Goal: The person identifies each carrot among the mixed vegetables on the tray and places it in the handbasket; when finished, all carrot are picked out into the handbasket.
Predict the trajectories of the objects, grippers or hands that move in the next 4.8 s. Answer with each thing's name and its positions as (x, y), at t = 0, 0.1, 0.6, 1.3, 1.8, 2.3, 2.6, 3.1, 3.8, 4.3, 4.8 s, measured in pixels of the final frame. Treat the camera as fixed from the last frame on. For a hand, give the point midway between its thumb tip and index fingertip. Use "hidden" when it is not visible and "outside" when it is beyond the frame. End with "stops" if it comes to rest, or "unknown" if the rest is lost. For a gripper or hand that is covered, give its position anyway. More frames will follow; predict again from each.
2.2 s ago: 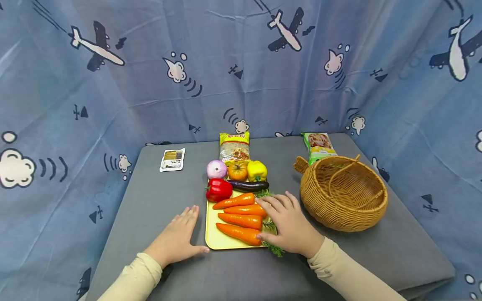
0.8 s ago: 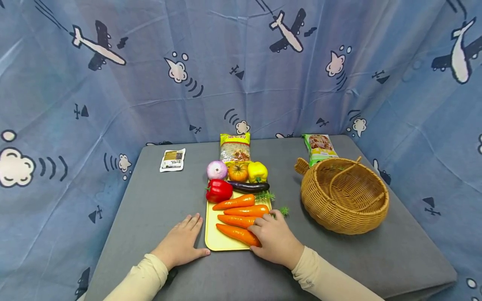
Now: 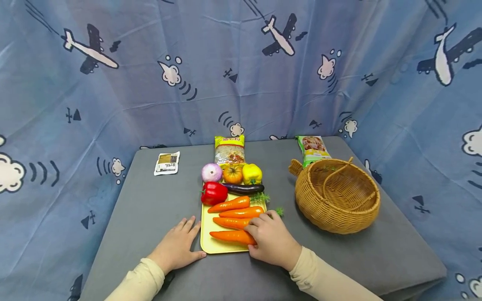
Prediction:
orange carrot with green top: (235, 237) (236, 234) (255, 210) (313, 181) (340, 179) (337, 194) (336, 199) stops
right hand: (255, 237) (257, 235) (275, 213) (333, 188) (359, 188) (353, 197) (350, 198) (350, 199) (347, 190) (320, 187) (287, 205)

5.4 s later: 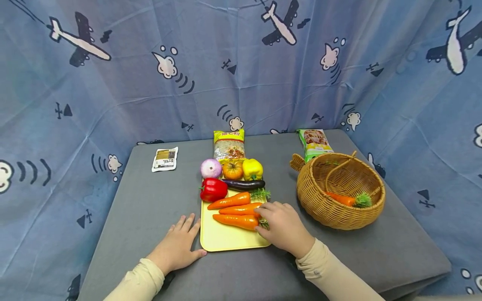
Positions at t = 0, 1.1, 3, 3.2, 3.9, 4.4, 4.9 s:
orange carrot with green top: (238, 221) (237, 228) (333, 171) (338, 176) (335, 190) (335, 195) (335, 195)
right hand: (263, 221) (260, 229) (355, 181) (359, 184) (349, 190) (348, 188) (334, 186)

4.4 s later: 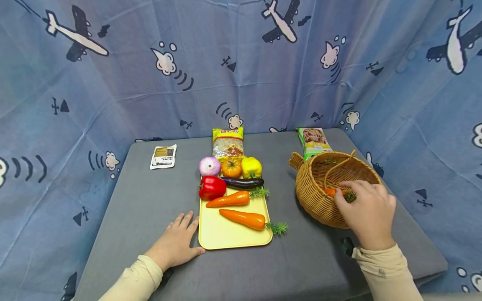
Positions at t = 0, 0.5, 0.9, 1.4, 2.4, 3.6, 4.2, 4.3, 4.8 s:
orange carrot with green top: (245, 219) (245, 219) (245, 219) (245, 219) (242, 216) (242, 218) (243, 209) (246, 205) (266, 190)
right hand: (347, 187) (333, 184) (310, 189) (277, 200) (258, 219) (258, 221) (259, 212) (262, 209) (286, 193)

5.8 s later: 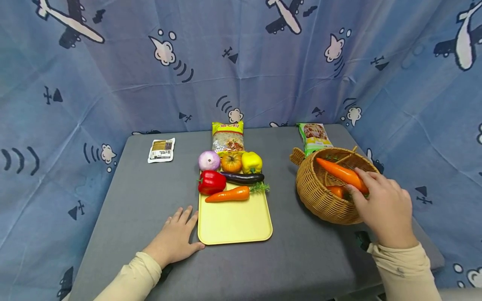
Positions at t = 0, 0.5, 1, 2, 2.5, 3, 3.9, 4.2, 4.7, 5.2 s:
orange carrot with green top: (342, 173) (343, 179) (340, 181) (327, 179) stops
right hand: (359, 178) (359, 180) (356, 180) (337, 161) (290, 171) (259, 186) (244, 192) stops

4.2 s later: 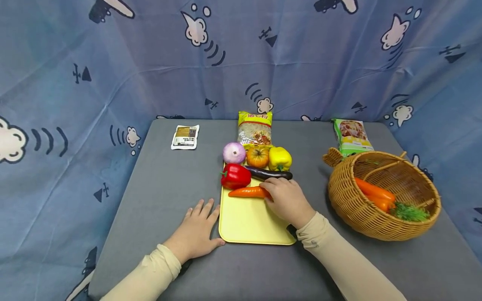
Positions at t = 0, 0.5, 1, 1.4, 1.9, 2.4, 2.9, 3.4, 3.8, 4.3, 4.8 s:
orange carrot with green top: (251, 192) (251, 194) (255, 196) (258, 192) (277, 187) (303, 186) (341, 184) (378, 186) (394, 187) (390, 192) (390, 197)
right hand: (270, 192) (270, 195) (272, 195) (279, 194) (301, 192) (328, 192) (365, 191) (400, 193) (418, 194) (410, 193) (402, 195)

